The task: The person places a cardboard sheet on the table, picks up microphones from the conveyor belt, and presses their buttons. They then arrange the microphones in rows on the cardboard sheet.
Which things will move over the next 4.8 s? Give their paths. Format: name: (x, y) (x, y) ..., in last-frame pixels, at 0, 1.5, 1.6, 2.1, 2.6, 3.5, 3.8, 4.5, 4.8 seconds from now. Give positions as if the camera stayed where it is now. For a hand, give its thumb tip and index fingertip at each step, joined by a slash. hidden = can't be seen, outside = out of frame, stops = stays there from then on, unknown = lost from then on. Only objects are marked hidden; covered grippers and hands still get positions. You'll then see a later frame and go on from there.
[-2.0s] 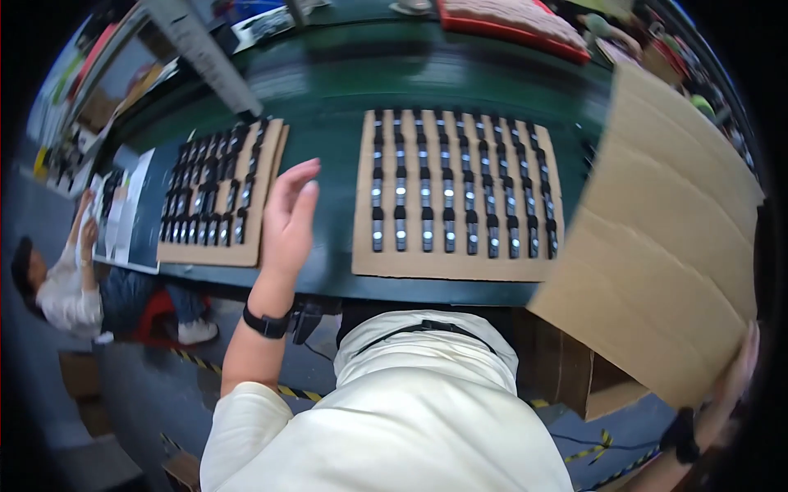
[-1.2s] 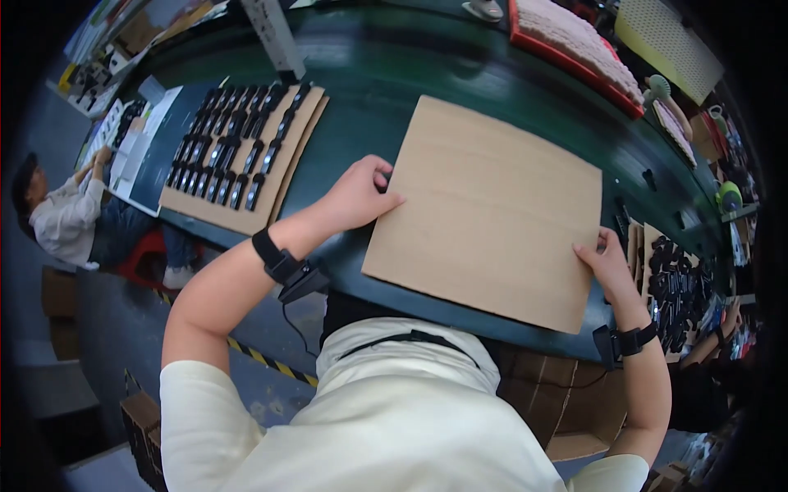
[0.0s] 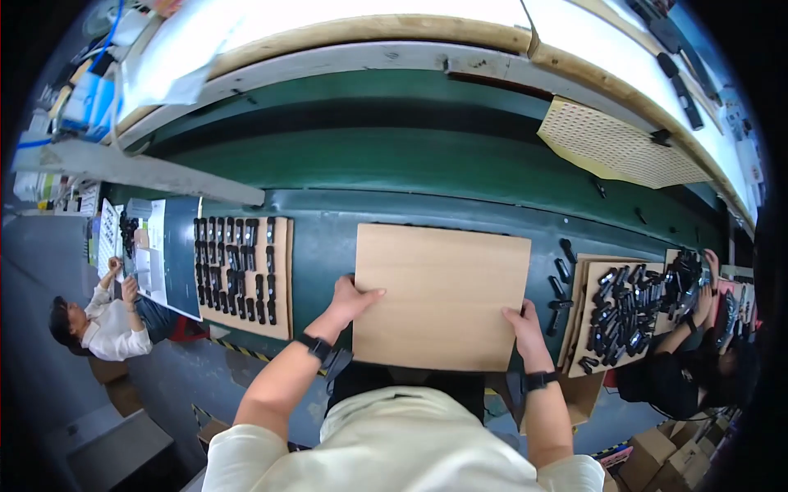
plain cardboard sheet: (440, 296) (451, 283) (451, 283) (427, 272) (330, 264) (238, 272) (241, 271) (245, 269) (253, 269)
left hand: (384, 291)/(375, 283) (396, 281)/(379, 273) (393, 282)/(378, 274) (370, 270)/(363, 264) (277, 270)/(273, 265) (192, 271)/(194, 264) (196, 266)/(199, 264) (202, 265)/(204, 256) (199, 264)/(202, 257)
right hand: (505, 309)/(513, 300) (507, 295)/(514, 283) (506, 294)/(513, 283) (499, 278)/(505, 264) (403, 263)/(412, 246) (268, 278)/(287, 269) (269, 279)/(290, 272) (273, 278)/(308, 262) unknown

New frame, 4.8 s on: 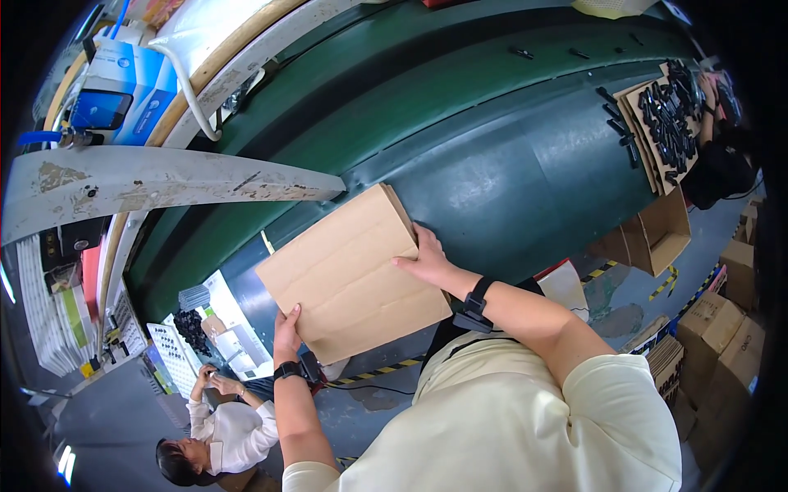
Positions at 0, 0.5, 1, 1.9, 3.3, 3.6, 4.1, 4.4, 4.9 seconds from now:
plain cardboard sheet: (353, 276) (353, 278) (474, 228) (535, 185) stops
small black microphone: hidden hidden hidden hidden (517, 105) (517, 105) (517, 105) (427, 88) (420, 83)
small black microphone: hidden hidden hidden hidden (562, 91) (562, 91) (562, 91) (503, 70) (571, 128)
left hand: (296, 305)/(292, 299) (292, 329)/(294, 325) (416, 306)/(391, 280) (566, 264)/(560, 260) (496, 244)/(484, 231) (513, 295)/(500, 281) (501, 145)/(490, 137) (413, 95)/(407, 86) (418, 90)/(411, 83)

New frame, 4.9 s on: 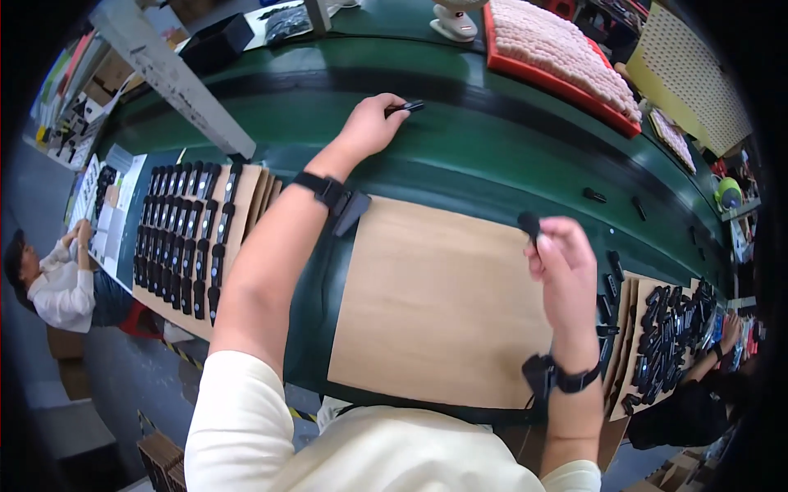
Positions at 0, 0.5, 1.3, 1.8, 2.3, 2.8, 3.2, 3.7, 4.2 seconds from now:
small black microphone: (404, 108) (423, 272) (426, 282) (414, 275) (420, 286) (422, 285) (422, 288) (421, 290) (424, 294)
small black microphone: (531, 229) (484, 291) (475, 280) (472, 287) (469, 291) stops
left hand: (401, 120)/(402, 112) (425, 277)/(427, 261) (429, 298)/(431, 279) (416, 293)/(419, 270) (419, 301)/(423, 282) (419, 299)/(426, 278) (417, 301)/(427, 282) stops
right hand: (533, 240)/(536, 223) (473, 296)/(474, 283) (472, 295)/(476, 279) (467, 301)/(472, 284) (464, 306)/(469, 288) (464, 308)/(472, 288) stops

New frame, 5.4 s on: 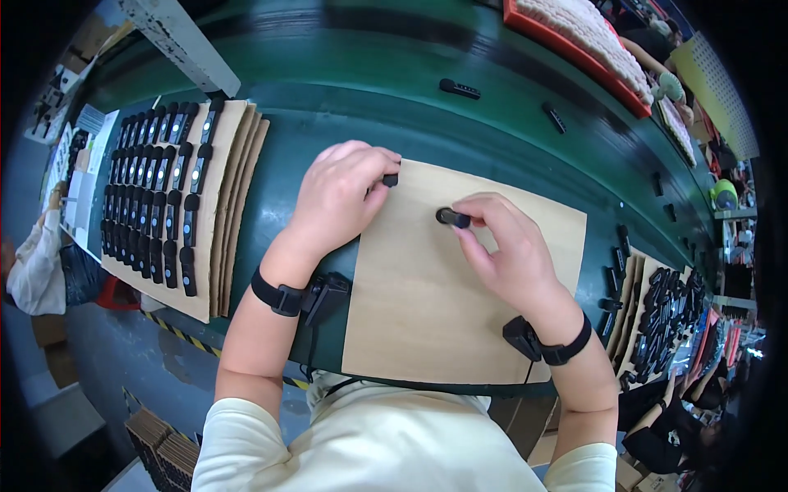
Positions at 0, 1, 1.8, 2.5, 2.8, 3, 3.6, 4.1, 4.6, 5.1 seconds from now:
small black microphone: (453, 218) (426, 197) (421, 185) stops
small black microphone: (459, 89) (459, 89) (459, 89) (459, 89) (357, 67) (353, 62) (434, 266) (454, 320) (459, 321) (457, 309)
small black microphone: (554, 118) (554, 118) (554, 118) (554, 118) (467, 75) (475, 76) (531, 297) (527, 327) (528, 327) (532, 316)
left hand: (381, 182)/(391, 167) (393, 212)/(401, 181) (394, 202)/(403, 160) (377, 111)/(378, 84) (350, 68)/(351, 51) (341, 71)/(339, 59) (409, 282)/(409, 248) (428, 329)/(436, 302) (444, 333)/(444, 310) (447, 320)/(454, 296)
right hand: (464, 231)/(463, 209) (428, 224)/(425, 178) (424, 209)/(421, 160) (468, 122)/(471, 102) (468, 97)/(467, 86) (473, 94)/(470, 82) (499, 307)/(511, 281) (488, 336)/(505, 315) (492, 332)/(508, 311) (508, 328)/(528, 304)

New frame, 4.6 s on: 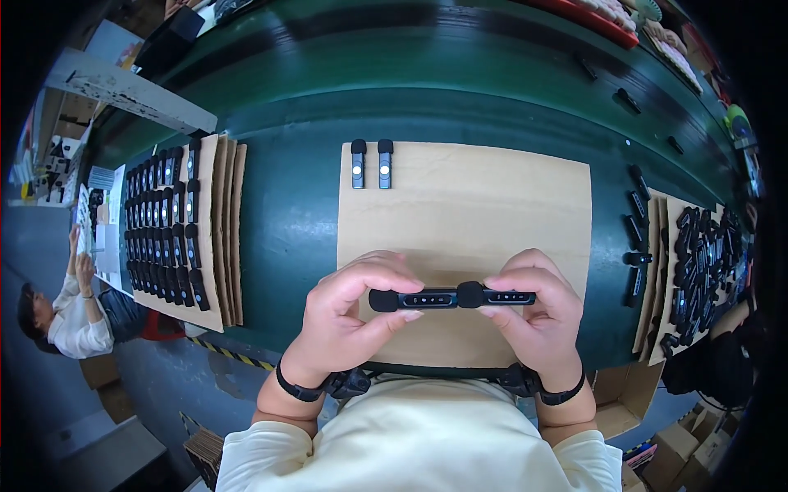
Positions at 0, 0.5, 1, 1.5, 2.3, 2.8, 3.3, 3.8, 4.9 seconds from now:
small black microphone: (412, 299) (413, 283) (416, 268) (399, 254) (382, 241) (403, 220) (428, 186) (428, 161) (435, 163)
small black microphone: (496, 296) (500, 281) (441, 273) (421, 211) (405, 164) stops
small black microphone: (586, 65) (586, 65) (586, 65) (586, 65) (586, 65) (586, 65) (586, 65) (586, 65) (405, 33)
small black microphone: (628, 100) (628, 100) (628, 100) (628, 100) (628, 100) (628, 100) (628, 100) (628, 100) (405, 44)
left hand: (420, 314)/(410, 290) (425, 299)/(423, 274) (423, 280)/(428, 261) (412, 255)/(414, 236) (412, 254)/(411, 236) (416, 252)/(413, 227) (413, 259)/(414, 234) (415, 261)/(413, 239) (408, 253)/(407, 229)
right hand: (479, 307)/(486, 281) (496, 300)/(510, 270) (464, 281)/(453, 260) (449, 198)/(437, 179) (429, 198)/(418, 178) (440, 231)/(441, 211) (459, 218)/(453, 200) (461, 190)/(452, 167) (437, 66)/(442, 58)

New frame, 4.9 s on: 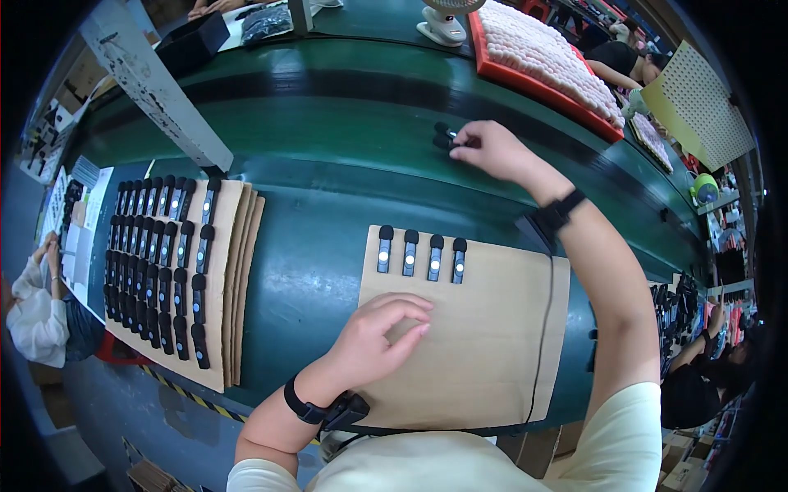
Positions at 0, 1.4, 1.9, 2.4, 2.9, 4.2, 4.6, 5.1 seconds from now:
small black microphone: (448, 132) (436, 348) (433, 351) (435, 351) (437, 355) (429, 332) (430, 333) (495, 290)
small black microphone: (447, 144) (495, 355) (494, 352) (494, 350) (472, 348) (476, 268) stops
left hand: (419, 335)/(422, 315) (423, 350)/(430, 329) (420, 356)/(426, 334) (421, 356)/(428, 335) (426, 358)/(439, 336) (422, 338)/(431, 324) (424, 339)/(433, 323) (427, 356)/(439, 323)
right hand: (454, 159)/(458, 150) (474, 359)/(485, 336) (475, 357)/(487, 337) (475, 357)/(486, 340) (473, 357)/(477, 335) (482, 297)/(477, 282) (453, 336)/(449, 313) (500, 302)/(501, 284)

